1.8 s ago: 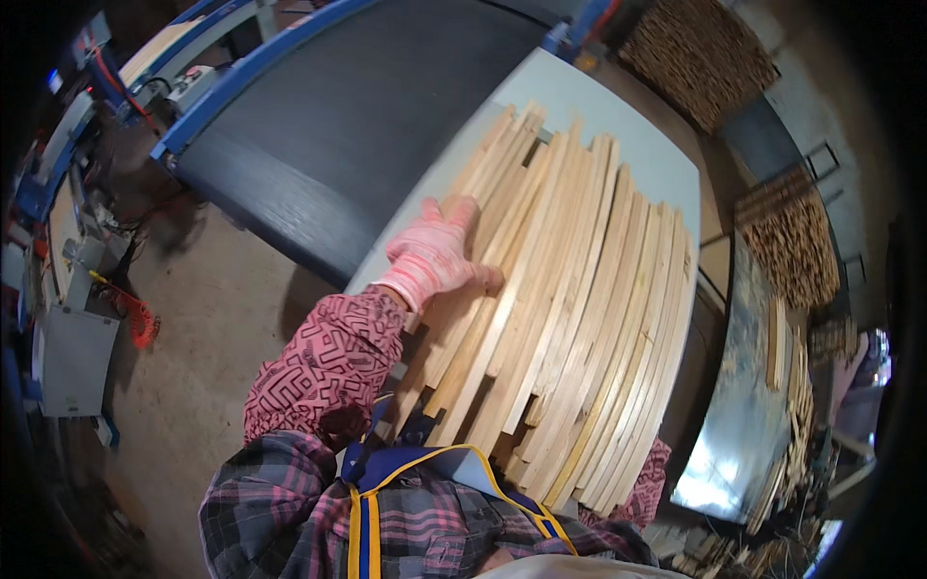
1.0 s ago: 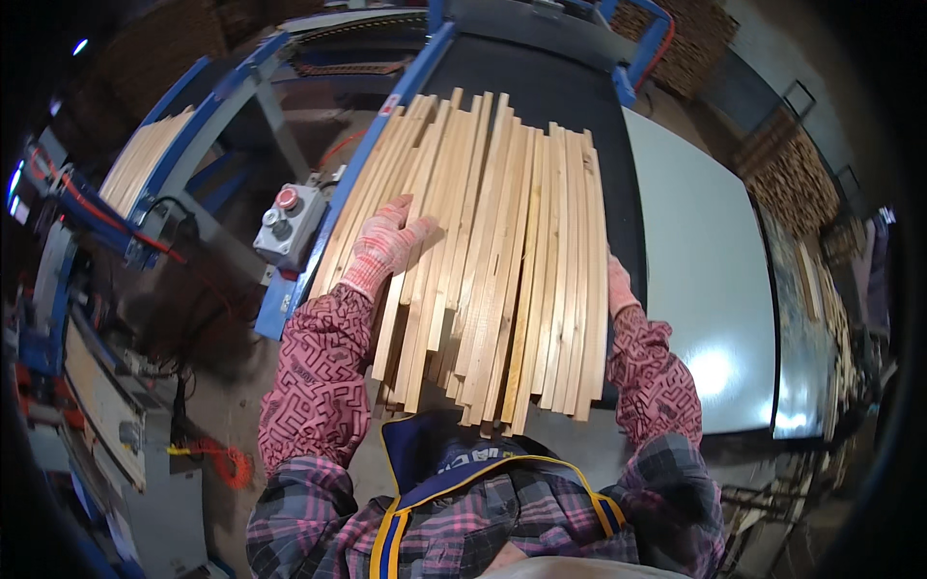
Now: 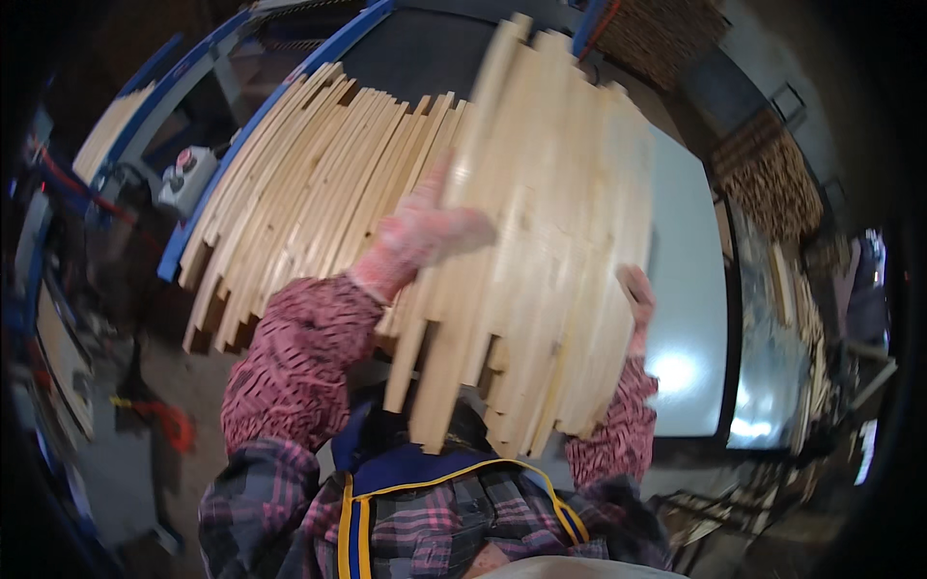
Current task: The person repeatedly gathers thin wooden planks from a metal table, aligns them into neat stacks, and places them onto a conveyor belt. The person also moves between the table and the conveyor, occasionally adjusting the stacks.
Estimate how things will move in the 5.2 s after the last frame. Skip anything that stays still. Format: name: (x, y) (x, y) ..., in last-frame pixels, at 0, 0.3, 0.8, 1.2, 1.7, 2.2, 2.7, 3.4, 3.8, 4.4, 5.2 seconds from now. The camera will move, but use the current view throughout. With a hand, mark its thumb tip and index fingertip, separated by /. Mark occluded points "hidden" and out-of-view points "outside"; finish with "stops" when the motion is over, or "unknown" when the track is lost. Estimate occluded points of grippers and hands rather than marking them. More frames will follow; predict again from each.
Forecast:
large bundle of thin wooden planks: (514, 253) (586, 301) (404, 231) (367, 220) (343, 222) (343, 222) (343, 222) (343, 222) (343, 222) (343, 222) hidden
small bundle of thin wooden planks: hidden hidden (521, 256) (541, 253) (581, 243) (603, 294) (638, 286) hidden hidden hidden hidden
left hand: (453, 212)/(445, 164) (575, 283)/(547, 235) (484, 304)/(442, 240) (521, 435)/(516, 362) (623, 385)/(600, 322) (598, 419)/(587, 347) (149, 193)/(138, 173) (196, 409)/(180, 404) (318, 532)/(319, 530) (323, 578)/(318, 571) outside
right hand: (627, 289)/(607, 270) (669, 327)/(646, 314) (575, 253)/(591, 236) (594, 287)/(594, 267) (646, 294)/(632, 268) (641, 361)/(646, 337) (680, 371)/(688, 369) (591, 233)/(608, 174) (357, 412)/(331, 374) (271, 490)/(271, 489) (203, 556)/(202, 553)

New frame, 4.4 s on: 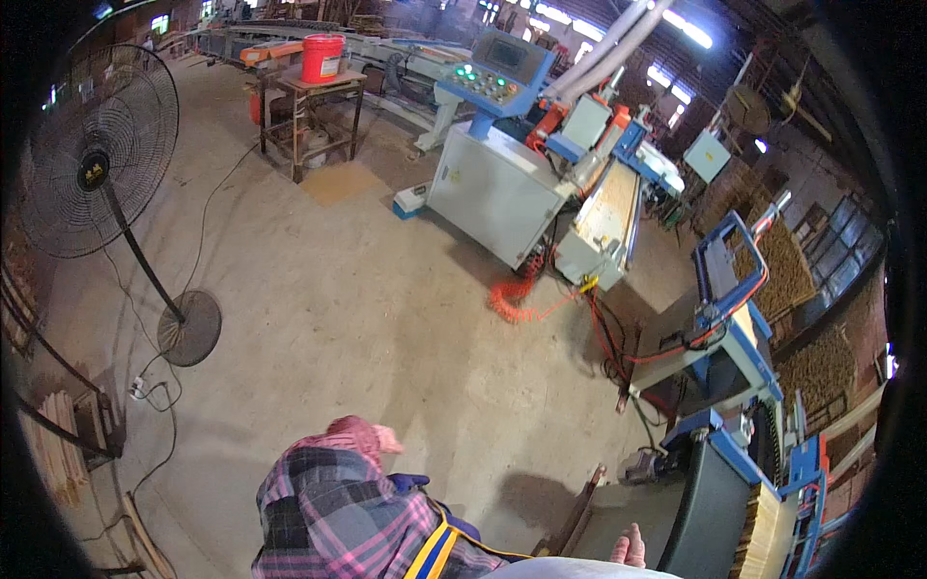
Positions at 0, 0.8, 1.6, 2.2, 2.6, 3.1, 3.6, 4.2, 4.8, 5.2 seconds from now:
left hand: (403, 454)/(405, 448) (328, 296)/(326, 295) (362, 169)/(359, 174) (395, 112)/(395, 113) (417, 105)/(420, 107) (407, 97)/(406, 101) (421, 60)/(417, 57) (465, 67)/(472, 63) (464, 66)/(470, 62) (454, 49)/(457, 45)
right hand: (645, 538)/(641, 536) (477, 314)/(478, 314) (431, 198)/(432, 199) (433, 137)/(433, 137) (448, 117)/(450, 118) (448, 74)/(449, 77) (484, 60)/(487, 61) (479, 67)/(483, 70) (473, 66)/(474, 69) (473, 53)/(475, 53)

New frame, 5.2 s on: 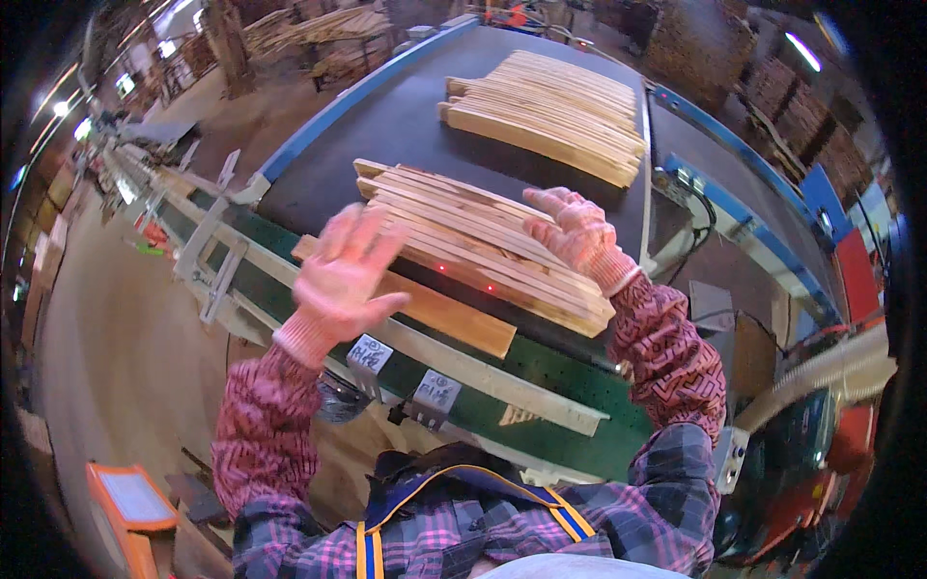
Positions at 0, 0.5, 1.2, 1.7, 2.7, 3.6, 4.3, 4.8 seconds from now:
left hand: (406, 293)/(402, 225) (336, 453)/(313, 429) (351, 520)/(350, 509) (436, 544)/(431, 532) outside outside outside outside
right hand: (531, 225)/(532, 193) (448, 471)/(445, 465) (395, 539)/(386, 525) (471, 569)/(462, 560) outside outside unknown

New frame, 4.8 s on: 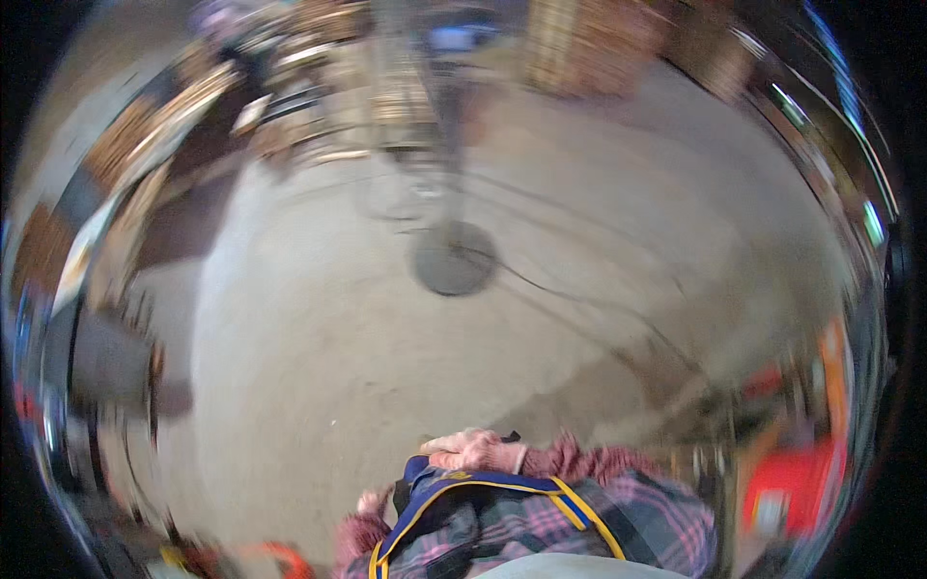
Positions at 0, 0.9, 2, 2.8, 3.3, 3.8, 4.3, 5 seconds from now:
left hand: (383, 500)/(390, 492) (269, 385)/(269, 381) (186, 242)/(189, 249) (177, 158)/(179, 162) (186, 126)/(188, 128) (189, 118)/(194, 120) (183, 127)/(183, 130) (187, 118)/(185, 122)
right hand: (433, 461)/(424, 452) (213, 258)/(217, 263) (178, 169)/(181, 172) (177, 137)/(179, 140) (187, 121)/(189, 123) (198, 113)/(201, 116) (200, 113)/(199, 117) (191, 103)/(192, 102)

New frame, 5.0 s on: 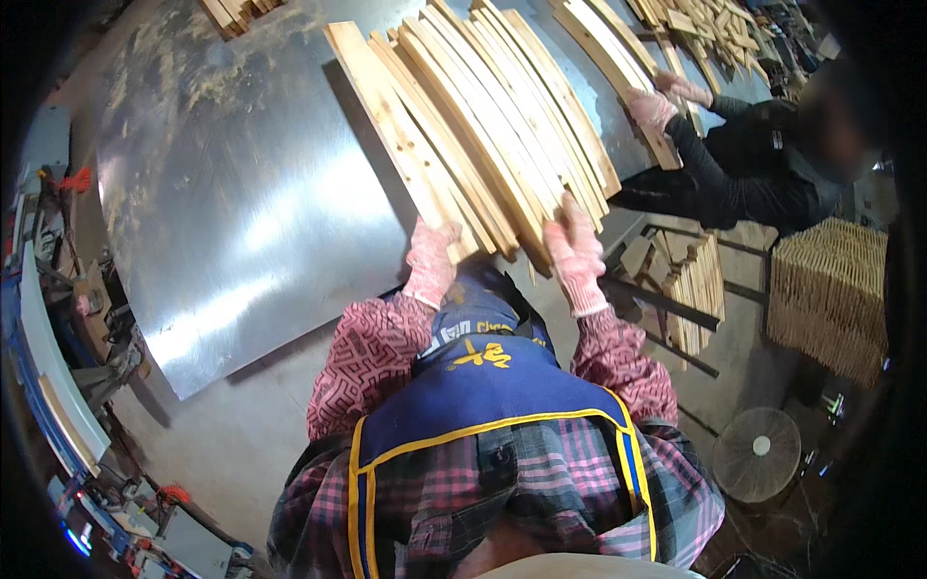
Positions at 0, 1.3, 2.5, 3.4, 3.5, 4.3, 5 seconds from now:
wide knotty wooden plank: (398, 138) (361, 129) hidden hidden hidden hidden hidden
wide stack of thin wooden planks: (507, 123) (539, 145) (527, 126) (527, 70) (531, 67) (522, 69) (248, 180)
left hand: (453, 228)/(443, 206) (507, 139)/(409, 95) (455, 446)/(455, 452) (512, 328)/(498, 327) (510, 290)/(493, 287) (509, 109)/(456, 120) (197, 234)/(174, 264)
right hand: (546, 224)/(569, 199) (575, 202)/(558, 200) (579, 275)/(563, 268) (601, 102)/(613, 70) (596, 90)/(608, 58) (606, 75)/(619, 79) (334, 125)/(344, 140)

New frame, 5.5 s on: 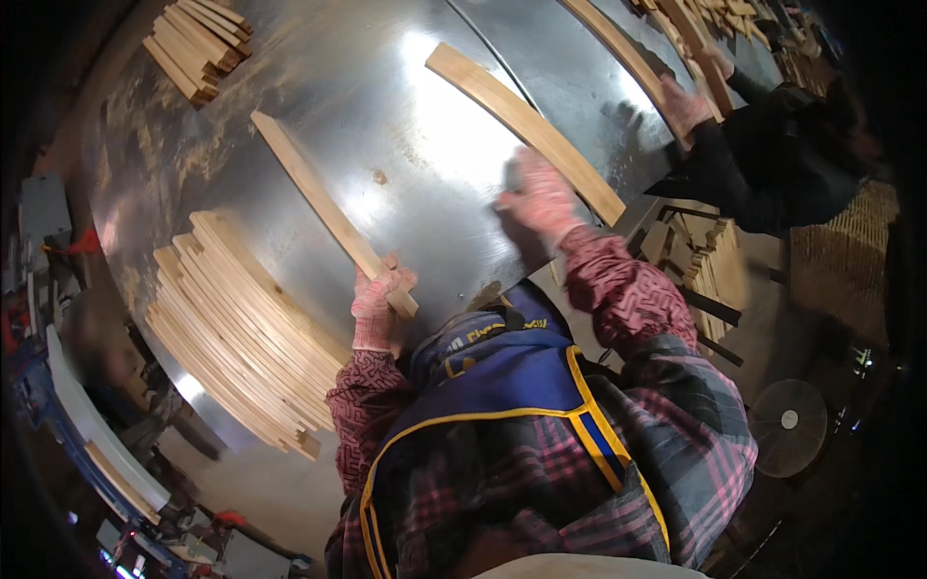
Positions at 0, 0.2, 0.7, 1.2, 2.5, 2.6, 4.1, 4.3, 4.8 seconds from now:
wide stack of thin wooden planks: (246, 330) (246, 330) (246, 330) (246, 330) (246, 330) (246, 330) (250, 360) (278, 370) (306, 380)
wide tan wooden plank: (529, 127) (512, 117) (358, 49) hidden (519, 74) (502, 70) (288, 393) (288, 393) hidden
small stack of wooden planks: (198, 46) (198, 46) (198, 46) (203, 58) (182, 65) stops
left hand: (394, 273)/(377, 250) (399, 263)/(392, 247) (368, 199)/(339, 191) (218, 79)/(189, 87) (353, 257)/(321, 227) (334, 262)/(298, 237) (291, 382)/(251, 384) (254, 465)/(236, 474) (220, 435)/(209, 430)
right hand: (507, 198)/(522, 169) (570, 200)/(585, 161) (389, 106)/(391, 94) (233, 21)/(244, 12) (539, 197)/(535, 180) (521, 196)/(514, 182) (446, 249)/(441, 224) (414, 277)/(410, 236) (324, 301)/(331, 279)

